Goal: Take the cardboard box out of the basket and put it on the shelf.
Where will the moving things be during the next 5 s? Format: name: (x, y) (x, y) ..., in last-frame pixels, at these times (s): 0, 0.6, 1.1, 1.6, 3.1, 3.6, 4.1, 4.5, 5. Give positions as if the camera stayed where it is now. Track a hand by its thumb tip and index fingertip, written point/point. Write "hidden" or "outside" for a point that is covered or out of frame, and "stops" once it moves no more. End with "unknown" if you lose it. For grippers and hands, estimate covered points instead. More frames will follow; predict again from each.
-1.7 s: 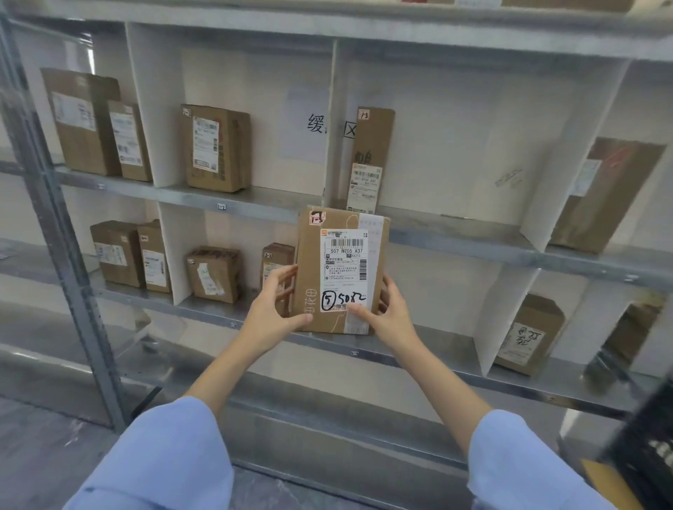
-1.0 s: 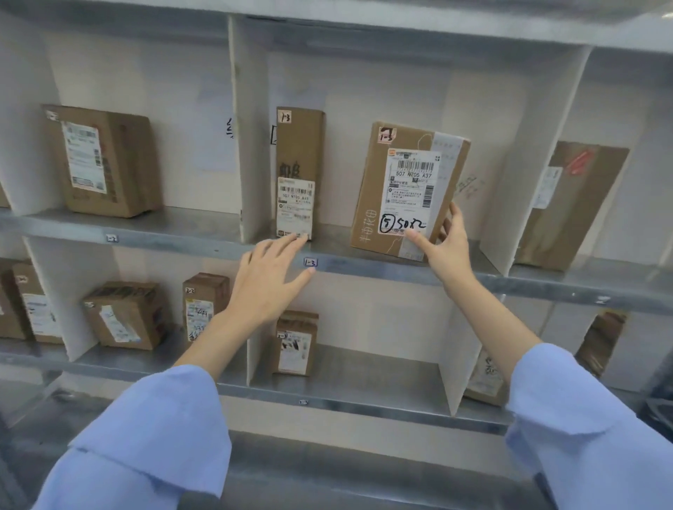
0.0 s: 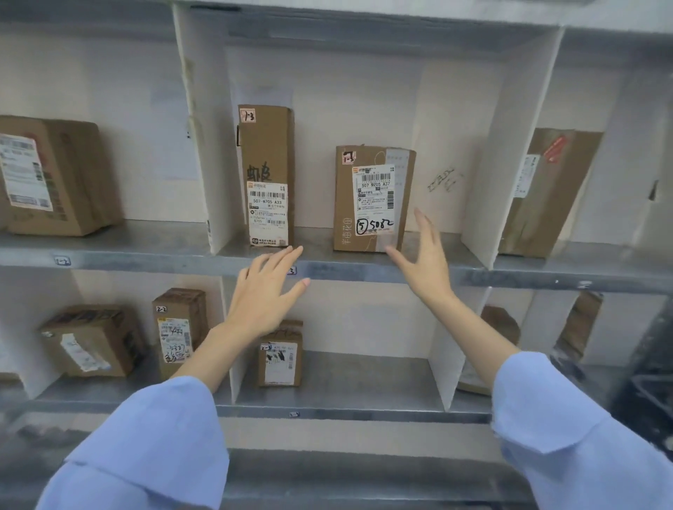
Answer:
left hand: (305, 275)/(299, 244) (419, 368)/(412, 319) outside/(661, 375) outside outside outside outside outside outside
right hand: (388, 246)/(419, 210) (485, 378)/(517, 332) outside outside outside outside outside outside outside

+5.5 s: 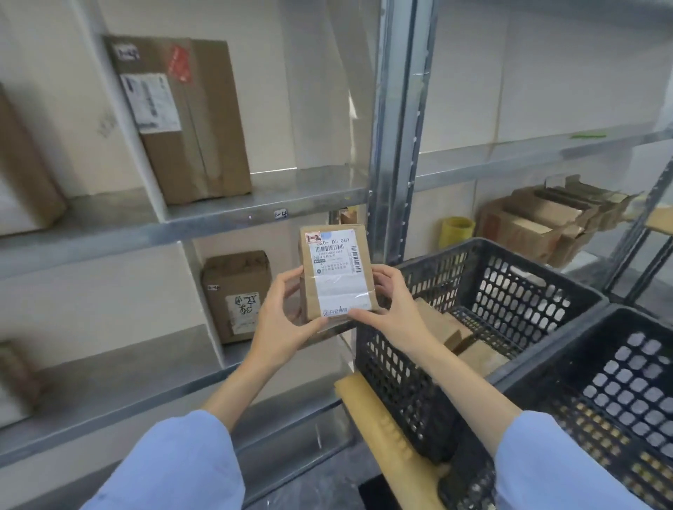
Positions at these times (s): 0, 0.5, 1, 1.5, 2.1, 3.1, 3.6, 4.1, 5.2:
small cardboard box with white label marked 1-2: (336, 271) (83, 342) outside outside outside outside stops
left hand: (334, 315)/(306, 269) (67, 405)/(17, 342) outside unknown
right hand: (348, 314)/(367, 268) (97, 384)/(137, 308) outside outside outside outside outside (271, 416)/(330, 358) (447, 315)/(471, 299)

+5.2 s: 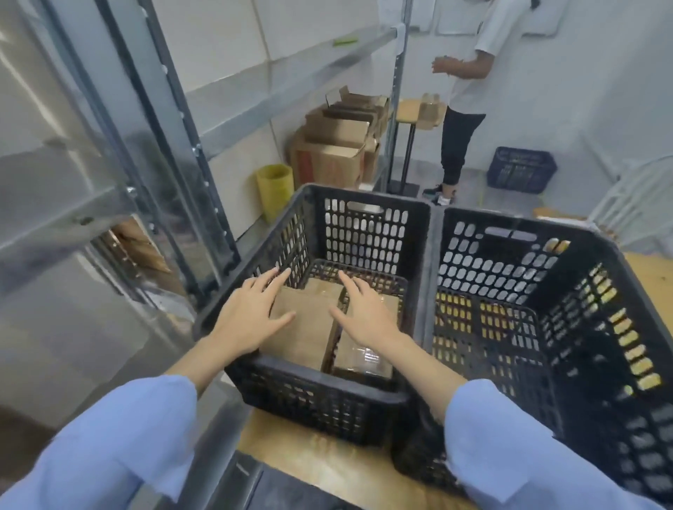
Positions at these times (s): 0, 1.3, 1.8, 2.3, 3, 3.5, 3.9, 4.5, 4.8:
plain cardboard box with white label marked 2-3: (303, 326) (300, 323) (308, 270) (321, 259) (323, 370) outside hidden hidden hidden
left hand: (298, 308)/(286, 267) (300, 296)/(296, 275) (300, 261)/(291, 230) (300, 267)/(267, 221) (329, 447)/(237, 396) outside unknown
right hand: (330, 302)/(342, 268) (317, 303)/(330, 282) (325, 253)/(338, 230) (339, 277)/(375, 226) (365, 403)/(370, 313) outside unknown

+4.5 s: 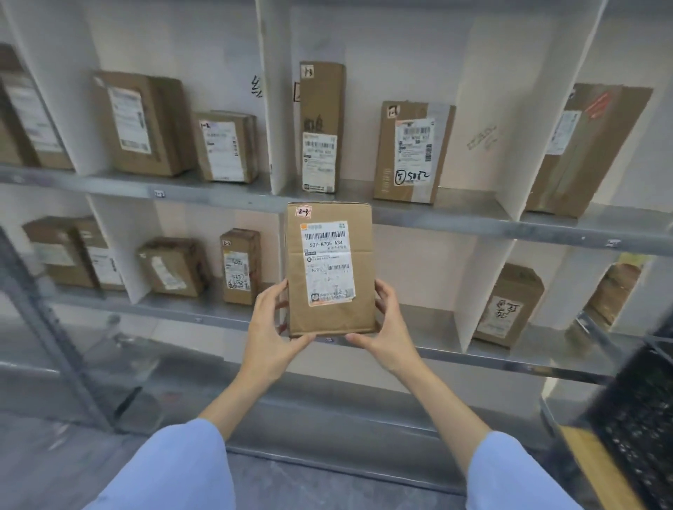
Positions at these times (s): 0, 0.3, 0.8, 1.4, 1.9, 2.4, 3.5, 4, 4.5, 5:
plain cardboard box with white label marked 2-3: (330, 269) (299, 264) (291, 259) (321, 259) (376, 298) (408, 276) (404, 284) (404, 284) (404, 284) hidden
left hand: (317, 333)/(290, 281) (282, 331)/(256, 279) (271, 329)/(242, 270) (287, 322)/(268, 267) (338, 343)/(329, 293) (373, 301)/(368, 273) (368, 306)/(361, 289) (414, 324)/(416, 297) (581, 363)/(588, 326) outside
right hand: (345, 338)/(370, 283) (315, 333)/(339, 276) (297, 328)/(331, 265) (328, 316)/(364, 262) (380, 326)/(407, 300) (413, 299)/(436, 282) (423, 314)/(441, 307) (462, 340)/(486, 322) (658, 399)/outside outside

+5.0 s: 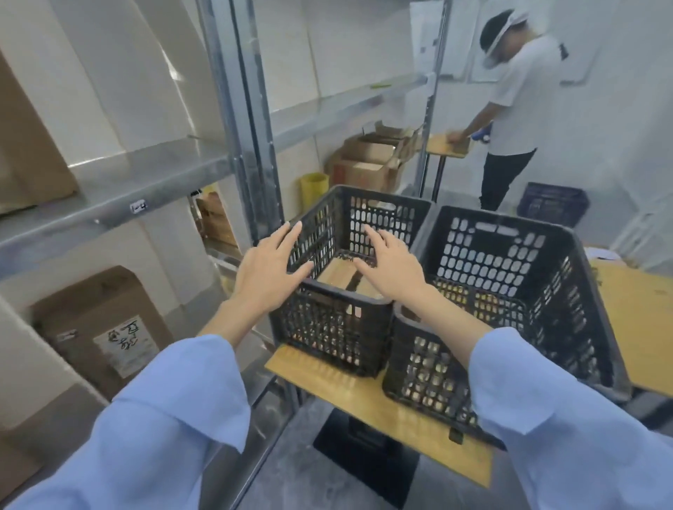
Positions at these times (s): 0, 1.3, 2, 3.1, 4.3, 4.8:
narrow taped cardboard box with label marked 1-4: (338, 273) (336, 276) (337, 282) (349, 219) (218, 255) (53, 358)
left hand: (311, 259)/(298, 219) (329, 284)/(328, 260) (328, 293)/(330, 266) (345, 227)/(336, 205) (241, 281)/(186, 251) (119, 419)/outside
right hand: (356, 255)/(367, 223) (324, 286)/(349, 268) (327, 297)/(350, 272) (343, 223)/(368, 206) (257, 280)/(245, 233) (133, 405)/(114, 323)

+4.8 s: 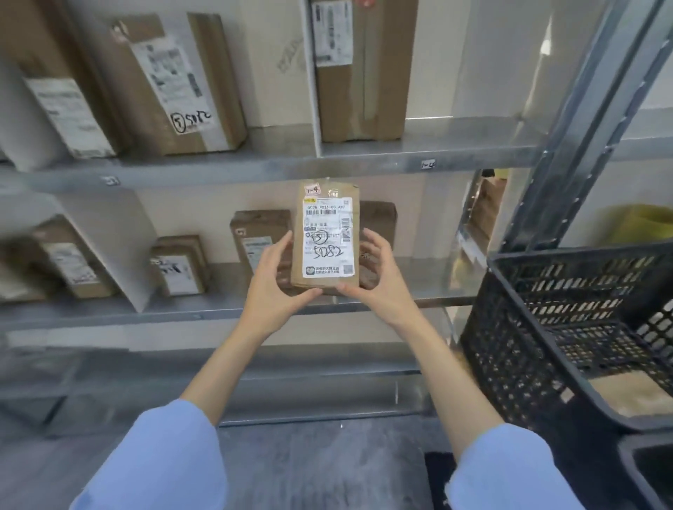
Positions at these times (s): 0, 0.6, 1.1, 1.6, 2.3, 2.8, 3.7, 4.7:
narrow taped cardboard box with label marked 1-4: (326, 234) (243, 265) (287, 244) (432, 121) (456, 83) (454, 85) (454, 85) hidden
left hand: (325, 290)/(292, 232) (218, 315)/(189, 268) (232, 288)/(223, 234) (340, 180)/(344, 130) (381, 151)/(372, 122) (414, 154)/(412, 123) (577, 264)/(596, 231) (589, 362)/(623, 342)
right hand: (335, 289)/(359, 235) (242, 306)/(259, 261) (261, 273)/(290, 235) (416, 151)/(461, 103) (463, 102)/(492, 62) (476, 108)/(512, 69) (630, 287)/outside (591, 377)/(667, 387)

